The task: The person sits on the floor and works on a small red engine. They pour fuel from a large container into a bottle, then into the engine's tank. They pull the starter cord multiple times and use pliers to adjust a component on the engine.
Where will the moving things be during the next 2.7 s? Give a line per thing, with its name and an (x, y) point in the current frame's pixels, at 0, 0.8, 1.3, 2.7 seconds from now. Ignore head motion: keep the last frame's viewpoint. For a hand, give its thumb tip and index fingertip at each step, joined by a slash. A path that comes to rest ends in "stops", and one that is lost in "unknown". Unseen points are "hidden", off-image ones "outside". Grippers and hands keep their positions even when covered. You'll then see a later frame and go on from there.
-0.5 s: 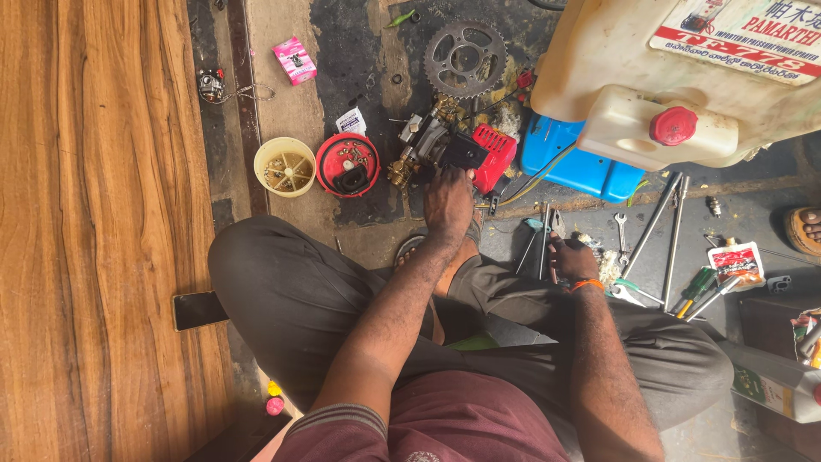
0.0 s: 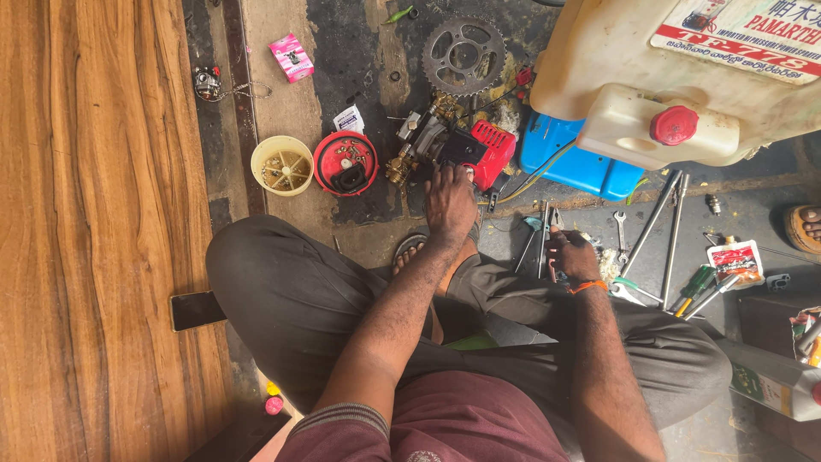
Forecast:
right hand: (551, 219)/(547, 223) (549, 239)/(564, 231) (536, 244)/(551, 236) (537, 247)/(551, 239)

